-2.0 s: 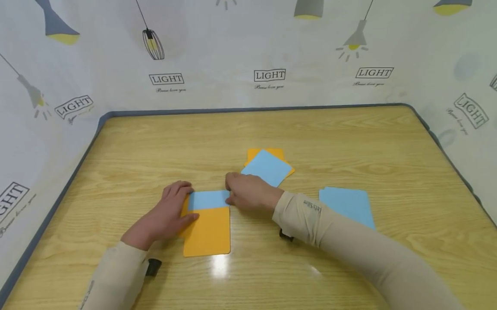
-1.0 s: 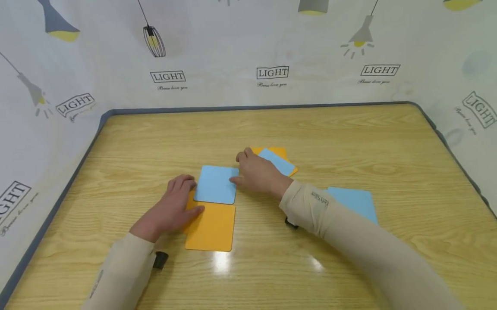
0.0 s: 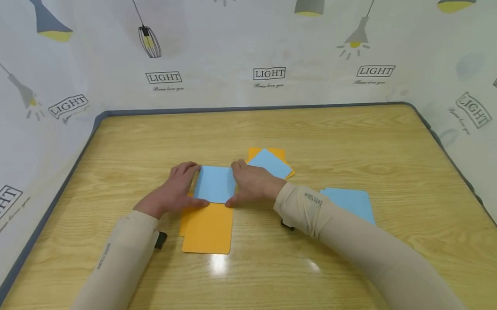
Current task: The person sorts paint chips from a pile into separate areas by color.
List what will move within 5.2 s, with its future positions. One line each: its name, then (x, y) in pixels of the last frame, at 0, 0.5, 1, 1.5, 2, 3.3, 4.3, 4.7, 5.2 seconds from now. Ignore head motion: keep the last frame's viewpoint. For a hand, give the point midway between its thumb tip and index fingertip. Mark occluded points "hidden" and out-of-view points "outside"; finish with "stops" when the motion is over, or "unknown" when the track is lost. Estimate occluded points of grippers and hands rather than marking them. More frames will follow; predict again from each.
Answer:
light blue square paint chip: (215, 184) (217, 177) (217, 181) (218, 180) (219, 178) (339, 199) (341, 216) stops
left hand: (207, 182) (208, 180) (208, 181) (207, 180) (207, 179) (319, 194) (284, 181) (257, 178) (253, 175)
right hand: (232, 183) (232, 174) (232, 177) (232, 176) (233, 176) (349, 195) (329, 183) (285, 164) (271, 162)

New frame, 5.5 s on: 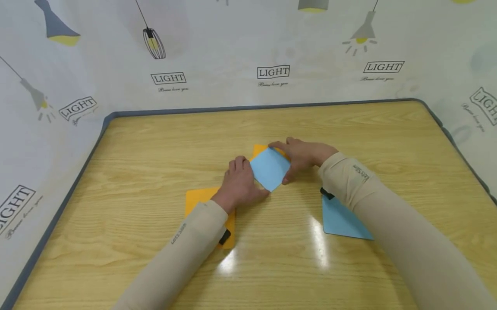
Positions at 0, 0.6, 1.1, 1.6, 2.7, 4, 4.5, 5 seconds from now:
light blue square paint chip: (270, 169) (273, 172) (275, 175) (275, 177) (273, 177) (309, 179) (348, 209) (352, 216)
left hand: (258, 175) (259, 175) (260, 177) (260, 178) (258, 177) (289, 179) (326, 205) (328, 212)
right hand: (274, 163) (283, 168) (288, 173) (289, 174) (287, 173) (325, 178) (361, 205) (364, 211)

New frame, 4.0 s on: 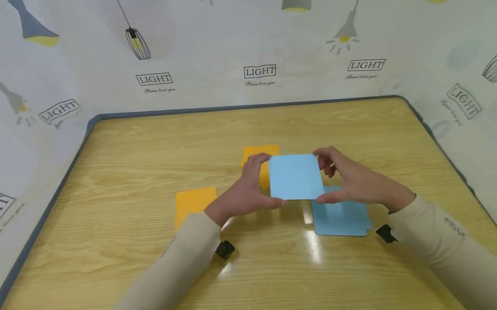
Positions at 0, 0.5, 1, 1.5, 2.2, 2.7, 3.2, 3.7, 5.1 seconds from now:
light blue square paint chip: (296, 177) (336, 206) (341, 212) (330, 213) stops
orange square paint chip: (263, 171) (263, 171) (263, 171) (263, 171) (264, 167) (264, 166) (265, 168) (267, 167) (199, 213)
left hand: (277, 177) (314, 201) (316, 208) (288, 183) (252, 174) (254, 173) (254, 173) (253, 172) (184, 216)
right hand: (312, 175) (347, 201) (350, 207) (332, 186) (277, 157) (273, 159) (275, 162) (277, 161) (217, 209)

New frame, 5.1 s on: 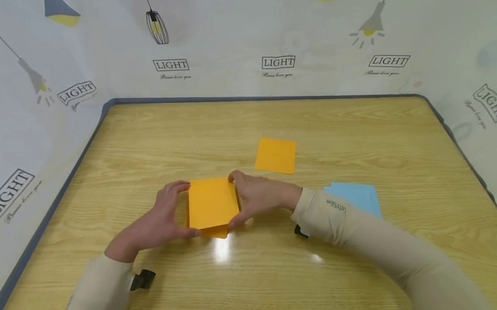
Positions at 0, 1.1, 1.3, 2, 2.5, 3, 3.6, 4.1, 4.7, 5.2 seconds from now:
orange square paint chip: (213, 203) (220, 217) stops
orange square paint chip: (276, 156) (276, 156) (276, 156) (289, 152) (291, 153) (294, 153) (291, 156) (293, 158) (295, 157) (296, 155)
left hand: (198, 206) (233, 179) (254, 168) (262, 158) (264, 155) (265, 158) (265, 160) (267, 163) (266, 162) (265, 159)
right hand: (231, 200) (271, 164) (293, 154) (292, 157) stops

